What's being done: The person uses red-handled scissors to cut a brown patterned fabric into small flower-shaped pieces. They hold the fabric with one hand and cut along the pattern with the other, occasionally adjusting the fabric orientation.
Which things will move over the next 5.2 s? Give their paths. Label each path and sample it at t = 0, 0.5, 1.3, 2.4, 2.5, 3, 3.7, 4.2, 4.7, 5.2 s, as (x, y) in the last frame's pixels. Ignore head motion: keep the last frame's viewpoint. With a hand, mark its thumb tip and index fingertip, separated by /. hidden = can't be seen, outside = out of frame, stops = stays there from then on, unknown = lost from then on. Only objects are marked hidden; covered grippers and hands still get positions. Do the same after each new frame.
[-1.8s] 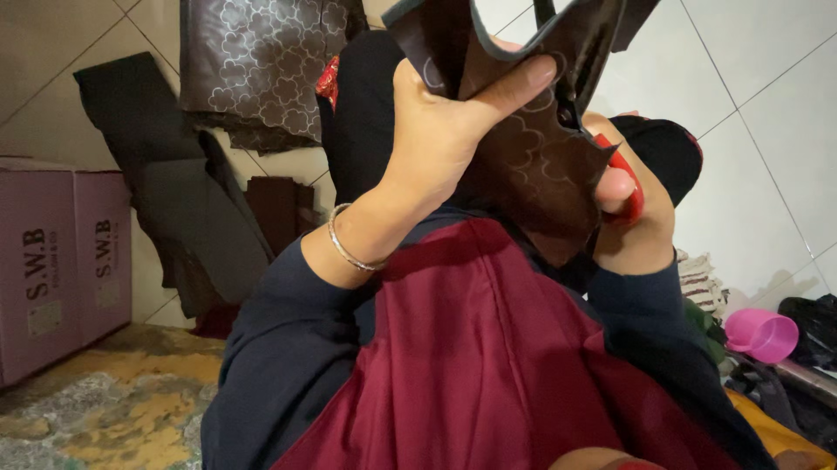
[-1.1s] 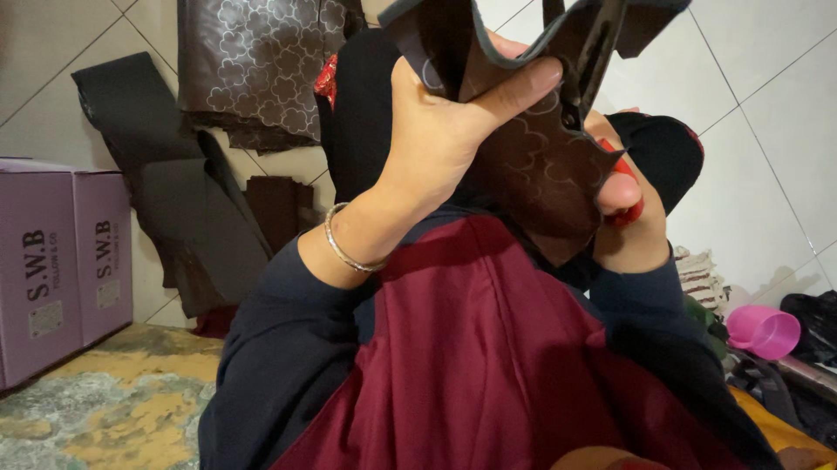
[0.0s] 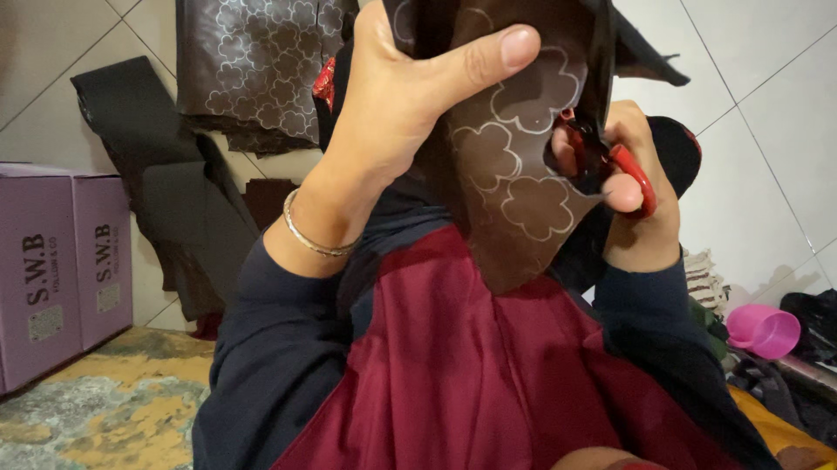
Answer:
red-handled scissors: (596, 141) (581, 168) (576, 187) (568, 178) (567, 177) (554, 177) (554, 176) (558, 193) (566, 197) (564, 205)
brown flower-patterned fabric sheet: (526, 117) (509, 153) (510, 148) (497, 144) (496, 143) (486, 155) (484, 159) (481, 173) (479, 179) (472, 182)
left hand: (512, 55)/(487, 7) (514, 99)/(487, 24) (520, 94)/(486, 54) (506, 105)/(497, 93) (511, 113)/(495, 87) (509, 125)/(482, 72) (504, 128)/(488, 100) (505, 140)/(491, 97) (502, 150)/(499, 88) (492, 155)/(495, 56)
right hand: (629, 193)/(573, 140) (623, 214)/(566, 197) (604, 220)/(552, 166) (601, 216)/(555, 154) (590, 217)/(550, 153) (585, 195)/(538, 159) (560, 180)/(527, 161) (576, 203)/(542, 179) (572, 216)/(545, 194) (590, 246)/(555, 208)

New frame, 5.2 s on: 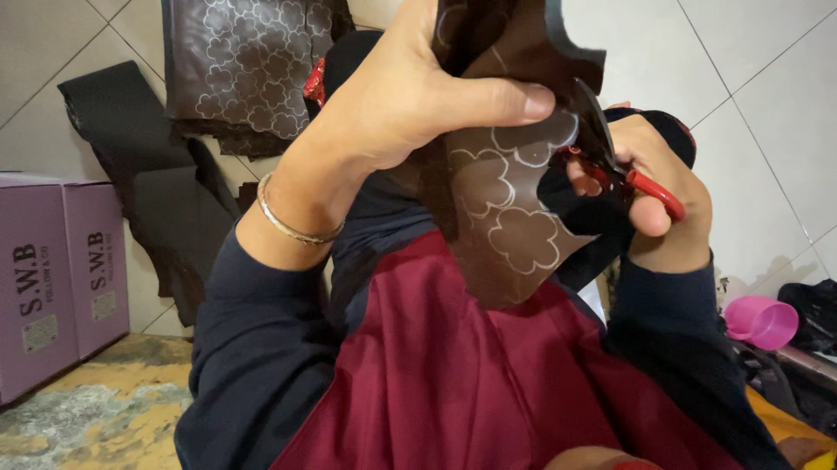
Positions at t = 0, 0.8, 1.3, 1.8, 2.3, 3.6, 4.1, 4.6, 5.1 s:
red-handled scissors: (616, 167) (650, 191) (676, 215) (660, 211) (639, 225) (631, 224) stops
brown flower-patterned fabric sheet: (507, 141) (522, 178) (556, 209) (537, 201) (521, 215) (511, 211) stops
left hand: (535, 103)/outside (559, 150)/(570, 61) (592, 183)/(598, 118) (569, 173)/(567, 137) (553, 190)/(537, 170) (547, 183)/(550, 150) (543, 172)/(553, 144) (545, 176)/(552, 143) (549, 175)/(557, 148)
right hand: (666, 206)/(595, 177) (685, 263)/(630, 202) (707, 286)/(657, 224) (682, 273)/(637, 220) (668, 288)/(616, 235) (648, 285)/(619, 237) (660, 282)/(612, 245) (647, 274)/(614, 239) (649, 271)/(620, 239)

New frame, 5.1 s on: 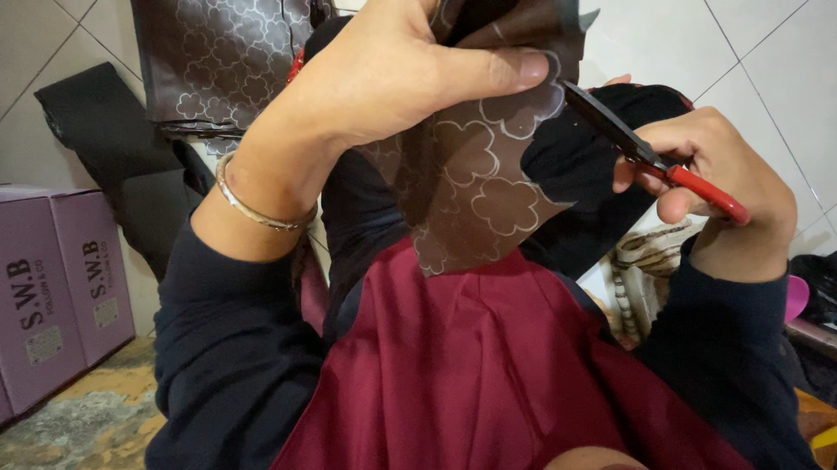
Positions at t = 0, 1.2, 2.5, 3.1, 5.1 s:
red-handled scissors: (651, 159) (648, 175) (585, 114) (576, 111) outside
brown flower-patterned fabric sheet: (479, 128) (467, 129) (453, 44) (447, 46) (496, 8)
left hand: (534, 66)/(546, 24) (511, 76)/outside outside outside unknown
right hand: (676, 221)/(633, 188) (711, 234)/(627, 200) (611, 186)/(536, 119) (599, 178)/(554, 138) outside

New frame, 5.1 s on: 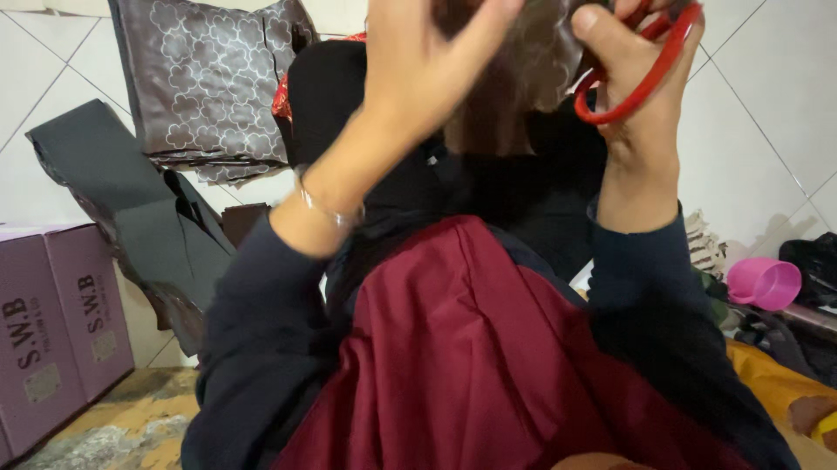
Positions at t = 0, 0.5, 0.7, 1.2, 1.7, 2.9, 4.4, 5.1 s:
red-handled scissors: (660, 39) (611, 78) (595, 110) (574, 127) (495, 201) (495, 198) (513, 184) (511, 180)
brown flower-patterned fabric sheet: (523, 59) (455, 69) (366, 118) (387, 122) (362, 134) (386, 144) (395, 136) (395, 134)
right hand: (583, 21)/(624, 22) (531, 87)/(565, 88) (512, 128)/(548, 124) (502, 140)/(530, 126) (491, 244)/(482, 206) (489, 243)/(477, 193) (520, 230)/(512, 194) (514, 225)/(506, 195)

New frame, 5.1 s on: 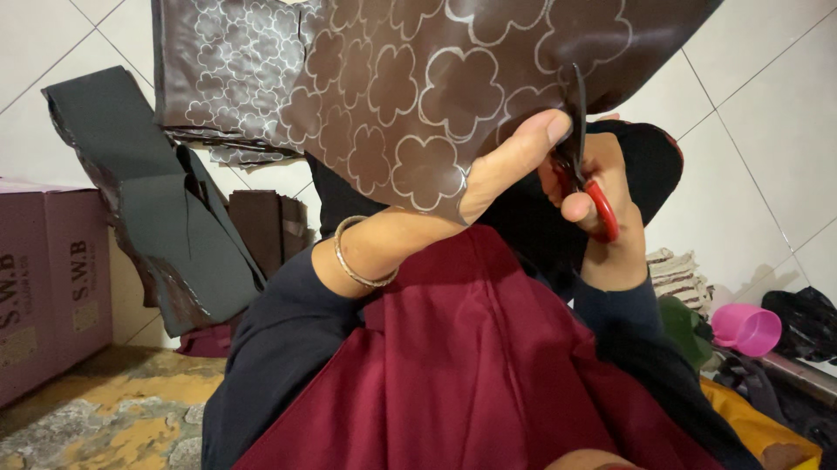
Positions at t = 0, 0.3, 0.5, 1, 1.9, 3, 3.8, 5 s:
red-handled scissors: (578, 170) (575, 167) (572, 167) (578, 168) (583, 164) (613, 163) (667, 234) (608, 199)
brown flower-patterned fabric sheet: (471, 81) (472, 77) (478, 70) (482, 74) (483, 77) (499, 77) (458, 77) (494, 80)
left hand: (549, 135)/(561, 121) (555, 131)/(564, 116) (558, 128)/(567, 112) (562, 123)/(571, 107) (543, 119)/(548, 110) (545, 154)/(559, 122) (529, 103)/(517, 92) (538, 144)/(525, 85)
right hand: (586, 218)/(559, 191) (588, 219)/(558, 196) (583, 220)/(551, 196) (578, 221)/(541, 174) (588, 214)/(561, 159) (621, 212)/(590, 118) (693, 285)/(619, 210) (646, 247)/(582, 221)

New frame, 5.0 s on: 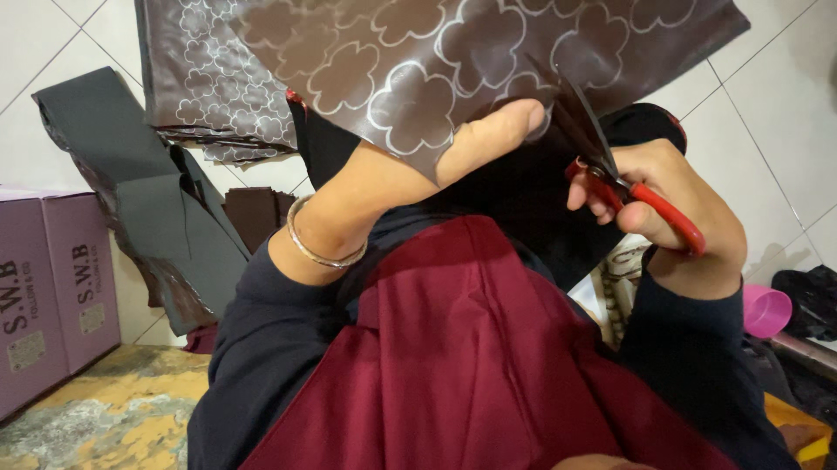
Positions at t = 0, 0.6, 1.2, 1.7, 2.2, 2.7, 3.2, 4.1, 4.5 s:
red-handled scissors: (609, 176) (606, 165) (608, 166) (616, 169) (616, 167) (567, 142) (573, 154) (576, 160) (566, 142)
brown flower-patterned fabric sheet: (484, 55) (507, 65) (503, 62) (505, 68) (502, 72) (536, 22) (548, 48) (574, 59) (606, 57)
left hand: (533, 120)/(517, 59) (554, 127)/(535, 68) (557, 129)/(537, 67) (550, 140)/(536, 79) (542, 152)/(543, 88) (534, 63)/(521, 46) (532, 89)/(518, 36) (531, 104)/(518, 41) (550, 70)/(535, 16)
right hand: (650, 225)/(584, 201) (638, 221)/(571, 190) (642, 218)/(592, 191) (648, 220)/(601, 195) (643, 213)/(602, 188) (564, 196)/(548, 175) (586, 203)/(545, 116) (593, 209)/(556, 194) (569, 193)/(537, 157)

